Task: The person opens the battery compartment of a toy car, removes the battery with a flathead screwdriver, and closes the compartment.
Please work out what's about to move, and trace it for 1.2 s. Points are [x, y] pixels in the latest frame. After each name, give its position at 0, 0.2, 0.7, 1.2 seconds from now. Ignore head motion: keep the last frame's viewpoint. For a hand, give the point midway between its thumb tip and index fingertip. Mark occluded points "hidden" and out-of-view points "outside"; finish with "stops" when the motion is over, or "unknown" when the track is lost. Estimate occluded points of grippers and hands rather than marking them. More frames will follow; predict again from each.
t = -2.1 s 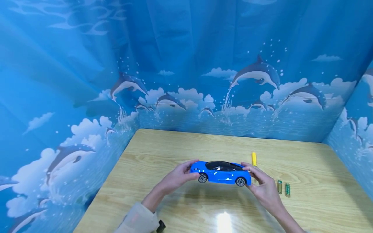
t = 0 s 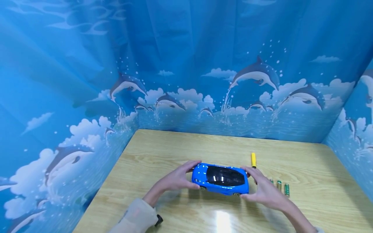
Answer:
blue toy car: [220, 179] [220, 181] [220, 186] [220, 188]
left hand: [201, 173] [201, 175] [201, 182] [202, 184]
right hand: [240, 181] [239, 184] [239, 190] [238, 192]

